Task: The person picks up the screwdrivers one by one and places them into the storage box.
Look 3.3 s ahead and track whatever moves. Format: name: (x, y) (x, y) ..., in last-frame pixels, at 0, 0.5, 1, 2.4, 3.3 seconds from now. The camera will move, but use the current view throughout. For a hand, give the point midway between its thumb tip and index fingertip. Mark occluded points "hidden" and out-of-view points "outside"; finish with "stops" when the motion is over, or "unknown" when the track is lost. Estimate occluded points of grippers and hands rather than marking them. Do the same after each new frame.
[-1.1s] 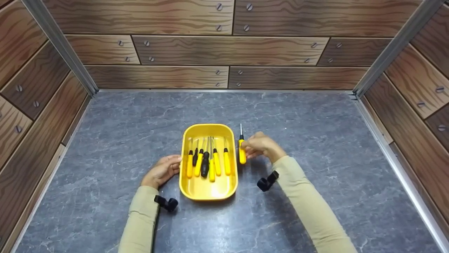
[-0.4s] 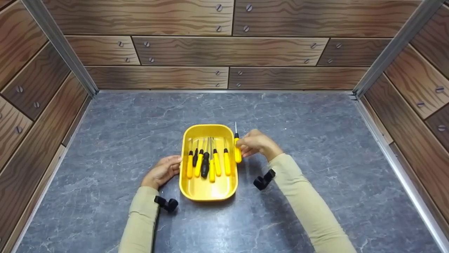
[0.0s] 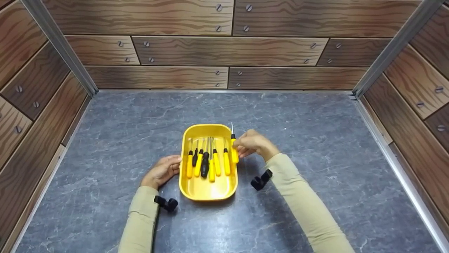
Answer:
yellow screwdriver with black collar: (234, 147) (230, 148) (227, 150) (220, 156) hidden
right hand: (241, 150) (237, 151) (234, 153) (228, 154) unknown

